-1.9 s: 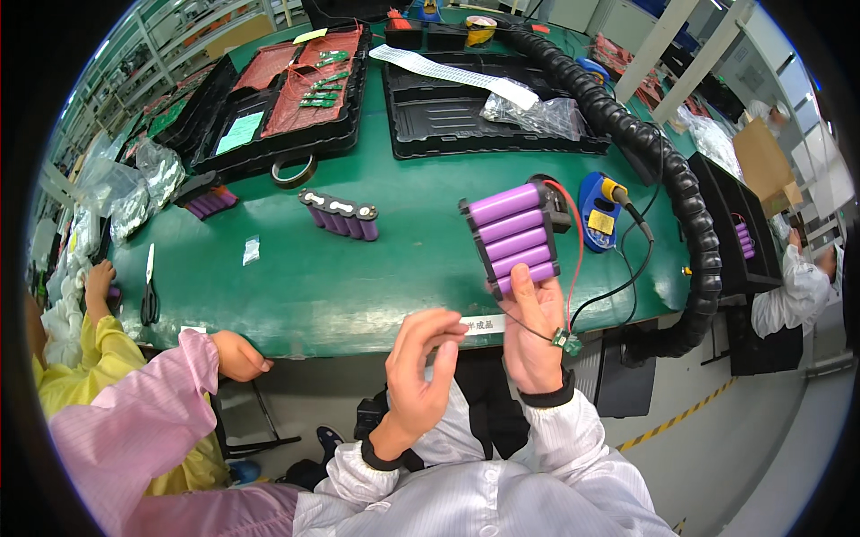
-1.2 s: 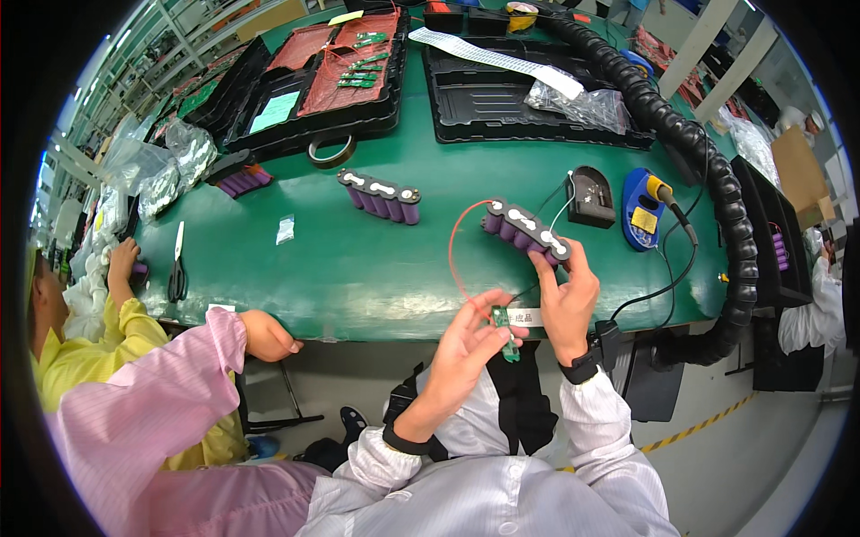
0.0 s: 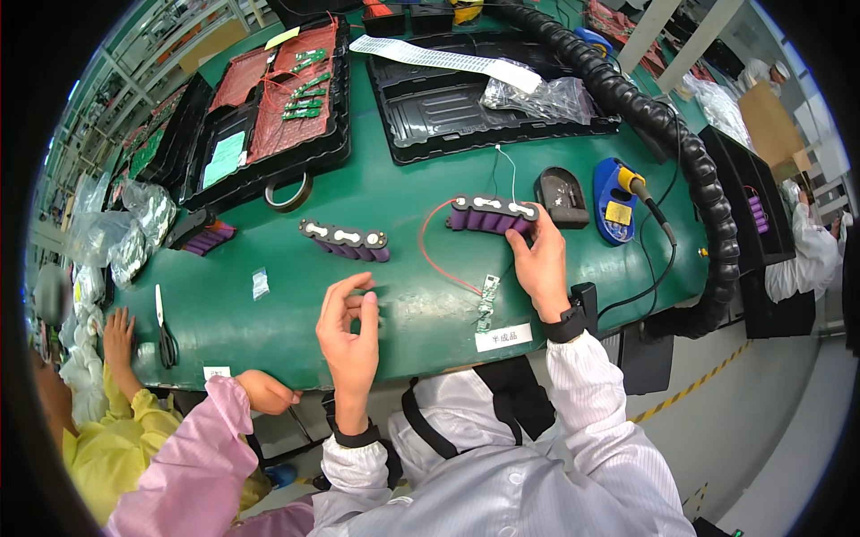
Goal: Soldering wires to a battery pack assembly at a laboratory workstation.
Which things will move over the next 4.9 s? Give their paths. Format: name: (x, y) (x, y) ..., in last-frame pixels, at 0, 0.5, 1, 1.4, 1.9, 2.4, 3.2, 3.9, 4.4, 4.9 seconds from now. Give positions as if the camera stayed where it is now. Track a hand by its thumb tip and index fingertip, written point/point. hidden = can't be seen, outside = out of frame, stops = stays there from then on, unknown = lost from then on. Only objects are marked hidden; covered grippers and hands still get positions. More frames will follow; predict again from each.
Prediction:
purple battery pack with wires and circuit board: (492, 215) (481, 195) (469, 182) stops
purple battery pack without wires: (344, 240) (344, 240) (344, 240) (344, 240) (345, 242) (345, 242) (356, 255) (378, 275) (403, 284) (459, 297)
left hand: (374, 298)/(368, 276) (376, 282)/(304, 253) (385, 272)/(300, 231) (399, 256)/(317, 213) (386, 248)/(324, 210) (381, 247)/(317, 210) (394, 264)/(321, 215) (413, 290)/(340, 226) (438, 299)/(357, 242) (443, 316)/(417, 270)
right hand: (510, 231)/(518, 206) (503, 208)/(508, 181) (493, 193)/(495, 166) (490, 193)/(494, 164) (480, 193)/(493, 162) (487, 225)/(517, 182) (504, 237)/(492, 217) (507, 248)/(500, 221) (464, 316)/(455, 272) (478, 311)/(483, 267)

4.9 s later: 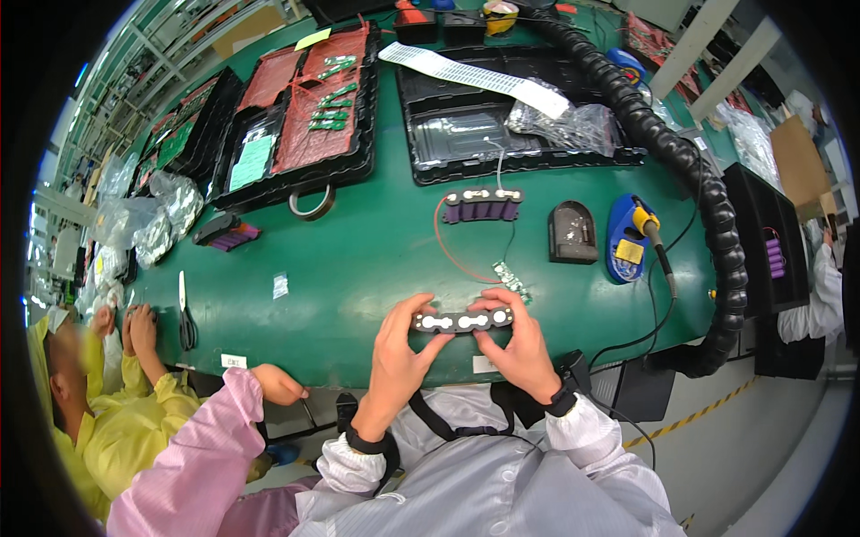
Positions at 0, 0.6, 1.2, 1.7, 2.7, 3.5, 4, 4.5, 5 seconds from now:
purple battery pack with wires and circuit board: (481, 205) (481, 205) (481, 205) (477, 204) (411, 198) stops
left hand: (447, 336)/(426, 293) (352, 294)/(344, 260) (415, 233)/(407, 194) (384, 225)/(379, 192) (278, 292)/(277, 281) (398, 450)/(402, 449) (282, 476)/(287, 469) (289, 462)/(297, 461) (296, 475)/(298, 469)
right hand: (479, 334)/(488, 295) (524, 335)/(535, 305) (520, 228)/(531, 202) (491, 208)/(503, 187) (547, 330)/(545, 321) (542, 493)/(539, 496) (554, 455)/(551, 460) (556, 446)/(552, 451) (558, 444)/(555, 449)

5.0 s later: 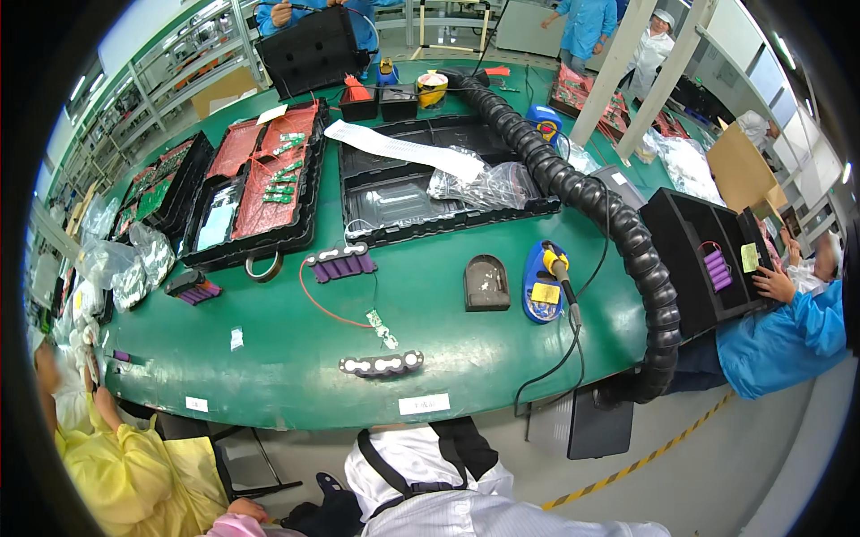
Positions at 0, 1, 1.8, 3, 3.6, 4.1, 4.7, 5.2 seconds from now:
purple battery pack without wires: (380, 365) (380, 365) (380, 365) (380, 365) (380, 365) (385, 365) (399, 376) (401, 378)
left hand: (261, 526)/(262, 521) (294, 514)/(299, 516) (226, 478)/(236, 483) (369, 515)/(373, 508) (330, 319)/(339, 313) (311, 398)/(320, 378) (380, 400)/(365, 363) (393, 394)/(379, 363)
right hand: (520, 490)/(518, 495) (524, 485)/(522, 490) (518, 490)/(516, 494) (577, 480)/(568, 487) (451, 367)/(455, 339) (412, 372)/(410, 352) (429, 389)/(423, 368) (425, 395)/(418, 370)

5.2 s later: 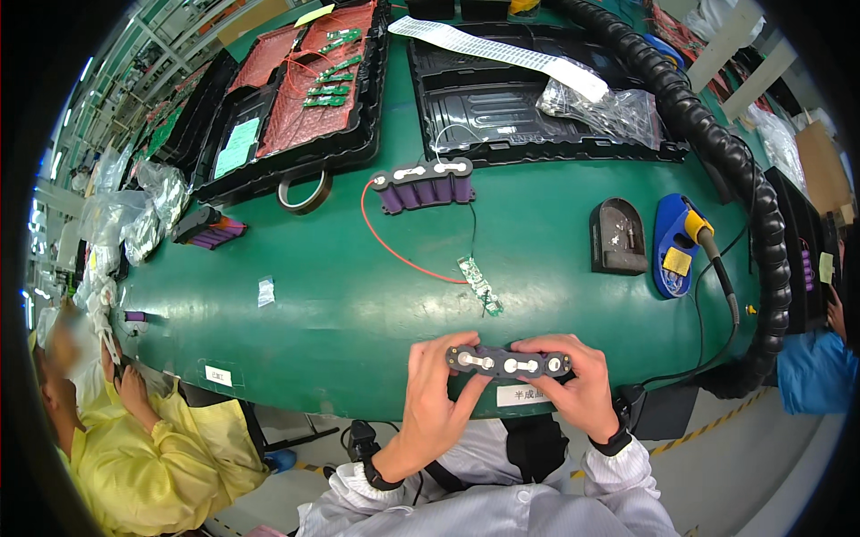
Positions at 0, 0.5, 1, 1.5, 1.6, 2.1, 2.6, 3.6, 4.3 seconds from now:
purple battery pack without wires: (508, 362) (503, 357) (507, 356) (508, 357) (508, 357) (510, 373) (493, 405) (505, 359) (503, 359)
left hand: (485, 376)/(473, 336) (477, 364)/(469, 342) (486, 363)/(472, 343) (486, 366)/(471, 344) (485, 365)/(472, 343) (487, 379)/(471, 356) (455, 388)/(420, 346) (454, 370)/(467, 344) (448, 359)/(464, 347)
right hand: (527, 378)/(525, 347) (525, 372)/(527, 335) (526, 368)/(534, 332) (526, 367)/(531, 338) (526, 366)/(531, 338) (523, 375)/(536, 345) (516, 440)/(511, 396) (524, 370)/(524, 339) (524, 370)/(524, 340)

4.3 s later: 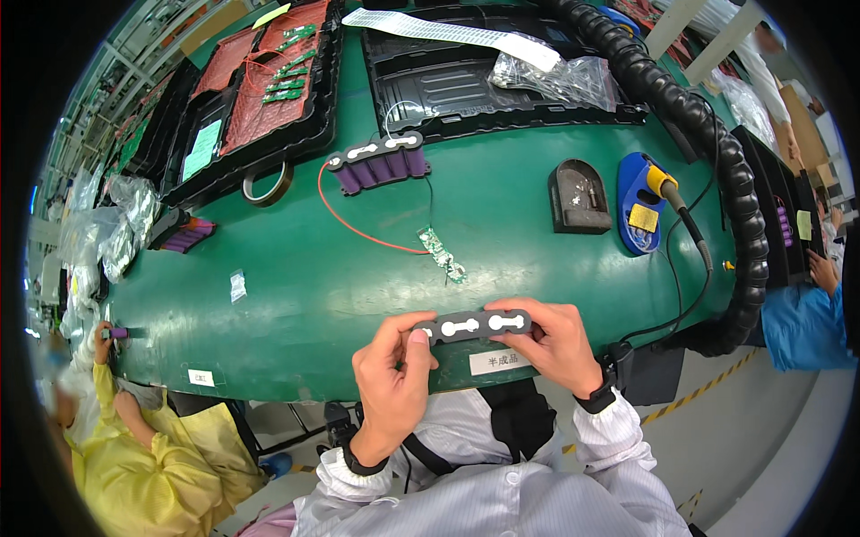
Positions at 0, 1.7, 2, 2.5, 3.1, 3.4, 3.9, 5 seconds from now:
purple battery pack without wires: (470, 325) (451, 320) (453, 319) (462, 320) (471, 317) (467, 318) (456, 324) (449, 334)
left hand: (416, 330)/(431, 317) (400, 319)/(415, 314) (402, 322)/(415, 317) (451, 346)/(433, 309) (456, 333)/(438, 301) (451, 334)/(436, 302) (446, 336)/(432, 305) (440, 345)/(421, 323)
right hand: (496, 337)/(492, 306) (482, 332)/(482, 303) (481, 333)/(479, 302) (511, 343)/(516, 288) (540, 306)/(522, 285) (524, 317)/(511, 294) (571, 323)/(560, 299) (518, 327)/(509, 311)

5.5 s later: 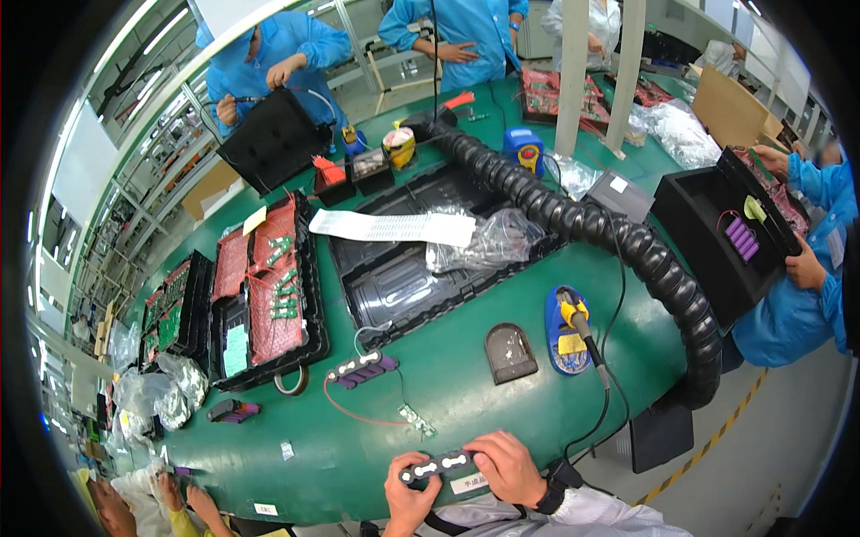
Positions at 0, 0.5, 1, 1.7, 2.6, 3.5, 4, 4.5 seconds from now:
purple battery pack without wires: (435, 466) (437, 463) (444, 458) (438, 457) (455, 452) (439, 446) stops
left hand: (436, 473)/(419, 461) (438, 469)/(420, 459) (441, 468)/(427, 455) (404, 478)/(415, 447) (437, 443)/(438, 423) (387, 437)/(394, 428) (417, 463)/(412, 432) (426, 454)/(418, 432)
right hand: (478, 457)/(472, 449) (478, 454)/(472, 448) (502, 456)/(492, 453) (466, 462)/(463, 436) (473, 458)/(471, 439) (456, 452)/(451, 432) (456, 453)/(451, 427) (471, 456)/(470, 430)

